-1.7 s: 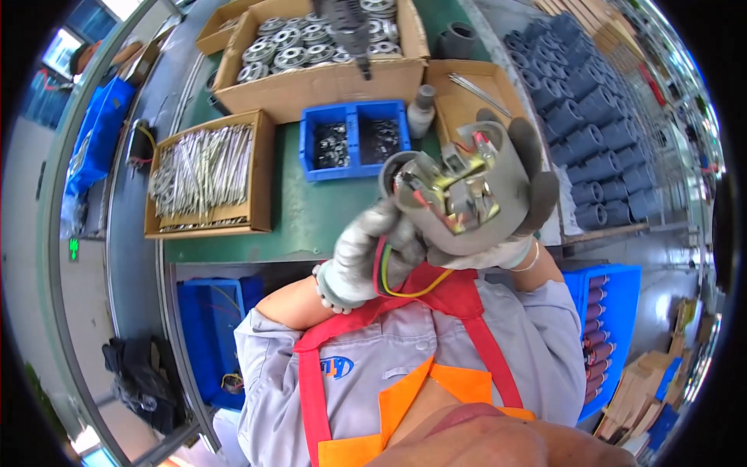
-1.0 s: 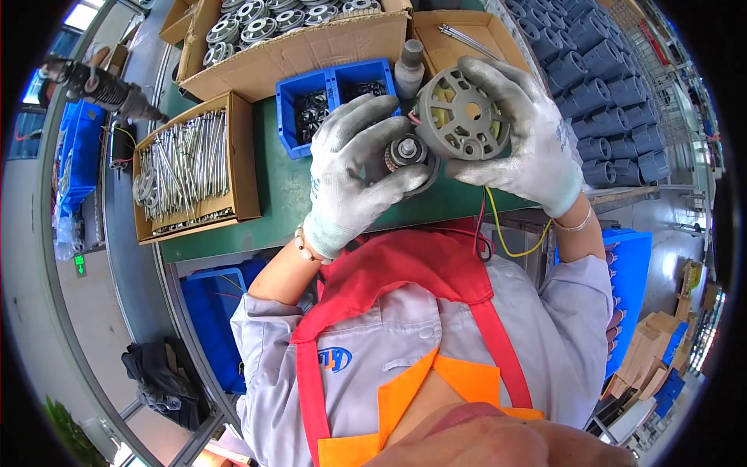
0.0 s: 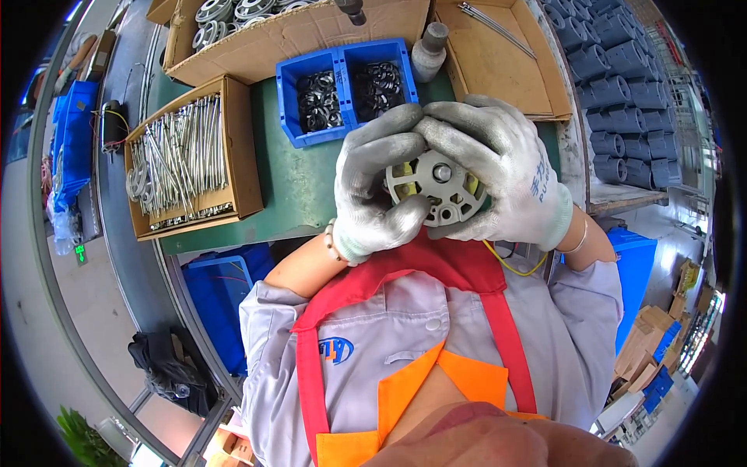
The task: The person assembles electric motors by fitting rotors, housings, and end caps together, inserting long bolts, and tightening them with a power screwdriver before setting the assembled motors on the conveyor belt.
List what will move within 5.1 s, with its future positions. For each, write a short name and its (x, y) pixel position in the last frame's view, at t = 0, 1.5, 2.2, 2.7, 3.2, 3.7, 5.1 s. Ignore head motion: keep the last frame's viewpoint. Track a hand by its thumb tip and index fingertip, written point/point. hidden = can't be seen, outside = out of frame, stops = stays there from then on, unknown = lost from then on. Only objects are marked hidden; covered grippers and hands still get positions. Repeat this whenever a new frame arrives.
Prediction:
rotor with copper commutator: (442, 174) (445, 174) (445, 174) (445, 174) (450, 172) (461, 175) (465, 193)
long steel bolt: hidden (200, 195) (365, 65) (490, 71) (437, 129) (440, 129) (440, 145)
long steel bolt: hidden (481, 16) (632, 135) (581, 242) (506, 244) hidden (467, 225)
left hand: (429, 209)/(412, 141) (134, 233)/(116, 190) (314, 53)/outside (465, 178)/(482, 103) (436, 181)/(423, 109) (453, 211)/(429, 119) (449, 219)/(415, 111)
right hand: (448, 220)/(427, 132) (501, 29)/(499, 29) (641, 123)/(642, 108) (541, 234)/(565, 225) (486, 236)/(467, 214) (492, 244)/(471, 202) (464, 158)/(440, 125)

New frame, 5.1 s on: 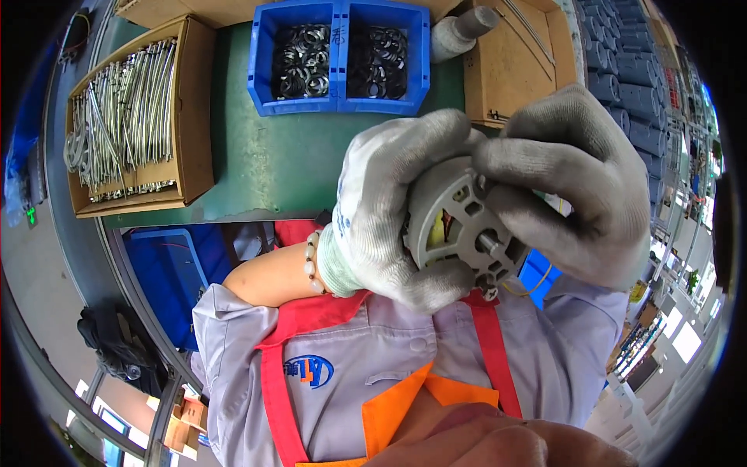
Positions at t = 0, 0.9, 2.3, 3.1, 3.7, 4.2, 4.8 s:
gray end cap with wires: (467, 228) (468, 229) (453, 203) (457, 190) (453, 177) stops
rotor with copper commutator: (491, 245) (491, 253) hidden (462, 191) (458, 178) stops
long steel bolt: (481, 182) (498, 182) hidden hidden (463, 129) hidden hidden
long steel bolt: (490, 292) hidden hidden (455, 235) (450, 218) (448, 220) (445, 222)
hanging power screwdriver: hidden hidden (665, 234) (564, 2) (650, 95) (548, 112) outside
left hand: (465, 273)/(449, 116) (444, 315)/(472, 133) (429, 167)/(452, 120) (422, 176)/(441, 115) (416, 162)/(432, 102) (438, 167)/(439, 87) (416, 152)/(438, 109)
right hand: (503, 205)/(492, 159) (508, 253)/(508, 178) unknown

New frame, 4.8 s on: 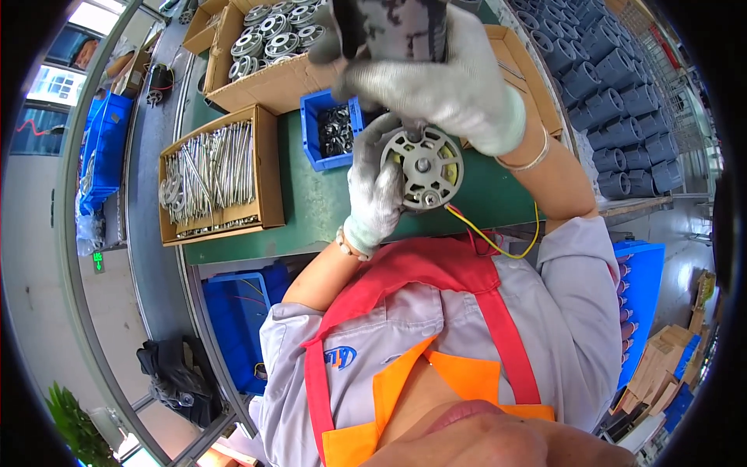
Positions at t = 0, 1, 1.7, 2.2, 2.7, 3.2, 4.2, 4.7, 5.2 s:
gray end cap with wires: (423, 167) (400, 159) (248, 263) (143, 317) (161, 253) (145, 261) (143, 239) stops
gray cylindrical motor housing: hidden hidden (290, 274) (148, 334) (165, 276) (147, 287) (146, 254) stops
rotor with copper commutator: (423, 166) (399, 155) (183, 285) (140, 319) hidden hidden hidden hidden hidden
long steel bolt: (431, 200) (408, 189) hidden hidden hidden hidden hidden hidden hidden
hanging power screwdriver: (391, 33) (176, 53) stops
white round support fixture: hidden hidden (420, 201) (413, 208) (398, 213) (391, 214) (428, 202) stops
left hand: (394, 155)/(403, 130) (428, 210)/(404, 139) (257, 304)/(246, 262) (154, 309)/(140, 324) (170, 258)/(153, 262) (163, 264)/(170, 264) (113, 267)/(111, 257) (174, 274)/(175, 284) (201, 282)/(189, 281)
right hand: (388, 1)/(329, 38) (441, 212)/(428, 130) (358, 264)/(347, 248) (394, 215)/(387, 193) (371, 220)/(359, 202) (367, 225)/(354, 210) (451, 179)/(448, 164) (516, 140)/(509, 124) (378, 14)/(371, 10)

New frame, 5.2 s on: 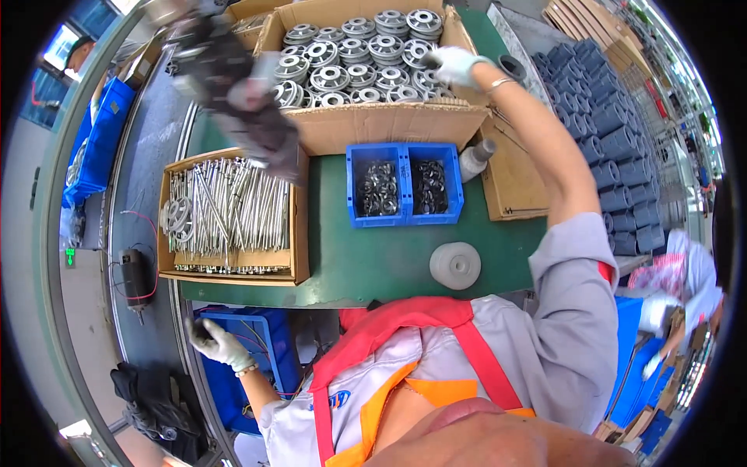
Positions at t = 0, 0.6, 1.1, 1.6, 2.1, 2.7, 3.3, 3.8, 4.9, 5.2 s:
silver metal end cap: (420, 54) (460, 71) (466, 262) (470, 261) (470, 261) (463, 260) (463, 268) (462, 269) (461, 275) (464, 265)
rotor with copper commutator: hidden hidden hidden (604, 365) (600, 375) (625, 360) (548, 296) (529, 293) (479, 259) (481, 252)
bottle-shaped metal guide sleeve: (475, 160) (475, 160) (475, 160) (475, 160) (475, 160) (475, 160) (475, 160) (475, 160) (475, 160) (524, 161)
left hand: (203, 320)/(189, 317) (343, 216)/(340, 198) (383, 194)/(383, 184) (356, 163)/(354, 157) (401, 227)/(409, 215) (463, 277)/(460, 232) (463, 290)/(466, 243) (461, 285)/(464, 246) (466, 283)/(448, 234) (465, 278)/(450, 229)
right hand: (436, 72)/(427, 64) (451, 82)/(453, 68) (459, 298)/(463, 263) (622, 328)/(629, 325) (601, 365)/(606, 372) (637, 355)/(636, 356) (542, 306)/(576, 266) (518, 297)/(553, 262) (511, 167)/(510, 138) (522, 156)/(522, 137)

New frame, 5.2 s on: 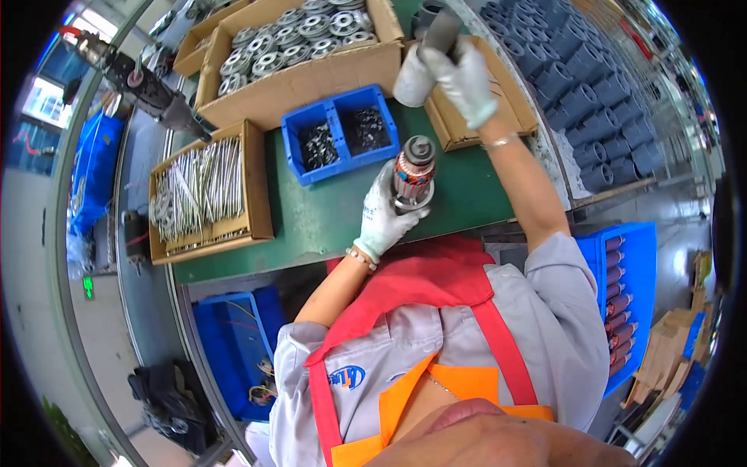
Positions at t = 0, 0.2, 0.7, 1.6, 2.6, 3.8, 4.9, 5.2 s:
rotor with copper commutator: (414, 170) (405, 189) (407, 184) (409, 185) (409, 185) hidden (430, 188) (406, 165)
bottle-shaped metal guide sleeve: (423, 64) (413, 76) (414, 140) (414, 140) (414, 140) (414, 140) (399, 112) (397, 105)
gray cylindrical motor housing: hidden hidden hidden hidden (470, 304) (435, 113) (414, 186) (396, 172)
left hand: (424, 214)/(394, 165) (417, 210)/(398, 173) (412, 223)/(380, 174) (384, 257)/(347, 227) (458, 334)/(498, 233) (436, 209)/(401, 76) (411, 221)/(381, 180) (397, 204)/(384, 173)
right hand: (415, 60)/(423, 49) (412, 126)/(406, 76) (559, 75)/(557, 70) (518, 148)/(517, 150) (485, 333)/(490, 300) (503, 120)/(487, 65) (403, 91)/(407, 47) (436, 179)/(423, 122)

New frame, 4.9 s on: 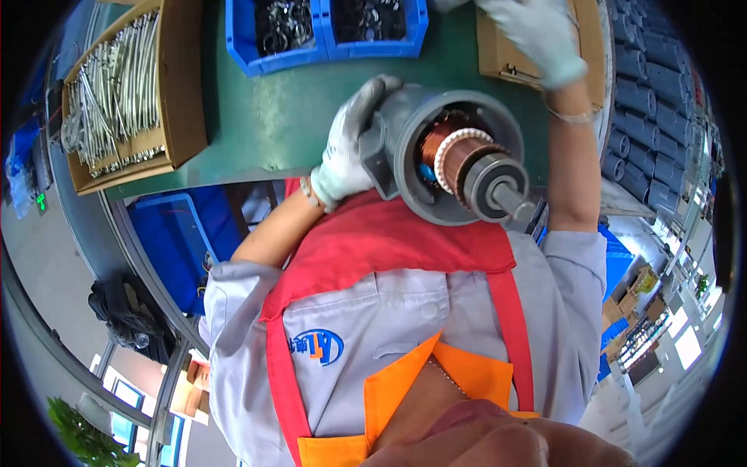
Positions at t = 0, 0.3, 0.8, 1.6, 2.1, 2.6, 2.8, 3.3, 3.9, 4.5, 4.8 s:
bottle-shaped metal guide sleeve: (449, 5) outside outside stops
gray cylindrical motor housing: (444, 154) (437, 153) (439, 154) (435, 143) (430, 137) stops
gray end cap with wires: hidden hidden hidden hidden hidden hidden (196, 254) (170, 211) (536, 185) (628, 190) (585, 157)
left hand: (406, 155)/(380, 89) (394, 129)/(388, 77) (397, 126)/(398, 71) (415, 168)/(390, 82) (188, 271)/(182, 271) (222, 245)/(221, 248) (194, 272)/(192, 269) (164, 282)/(167, 255) (440, 277)/(410, 277) (446, 268)/(440, 234) (464, 189)/(467, 97)
right hand: outside (494, 188)/(501, 55) (460, 198)/(454, 65) (401, 14)/outside outside outside outside (536, 90)/(529, 47) (458, 314)/(692, 256) (582, 246)/(675, 154) (531, 200)/(648, 127)

